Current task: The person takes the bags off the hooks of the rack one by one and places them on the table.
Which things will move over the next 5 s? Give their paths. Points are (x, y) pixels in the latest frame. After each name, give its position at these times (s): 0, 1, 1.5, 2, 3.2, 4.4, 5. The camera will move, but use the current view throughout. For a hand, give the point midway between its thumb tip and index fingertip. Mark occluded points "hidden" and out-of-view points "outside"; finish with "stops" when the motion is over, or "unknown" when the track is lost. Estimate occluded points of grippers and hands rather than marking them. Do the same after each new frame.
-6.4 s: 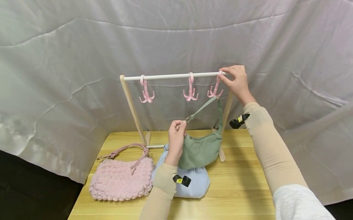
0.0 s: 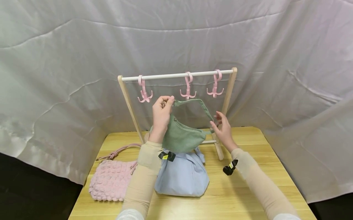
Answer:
green shoulder bag: (183, 136) (186, 137) (189, 136) (194, 135) (208, 135) (225, 143) (233, 150)
left hand: (174, 99) (172, 103) (173, 107) (175, 112) (177, 113) (196, 123) (205, 131)
right hand: (215, 117) (218, 120) (225, 115) (230, 111) (246, 108) (264, 113) (272, 120)

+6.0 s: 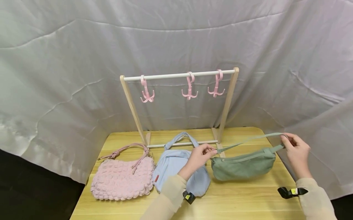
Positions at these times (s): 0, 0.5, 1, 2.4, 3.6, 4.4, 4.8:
green shoulder bag: (243, 166) (245, 172) (242, 173) (240, 170) (238, 167) stops
left hand: (217, 151) (219, 158) (218, 162) (207, 155) (206, 153) (208, 151) (210, 151)
right hand: (282, 135) (283, 141) (275, 141) (265, 139) (260, 135) (255, 135) (252, 137)

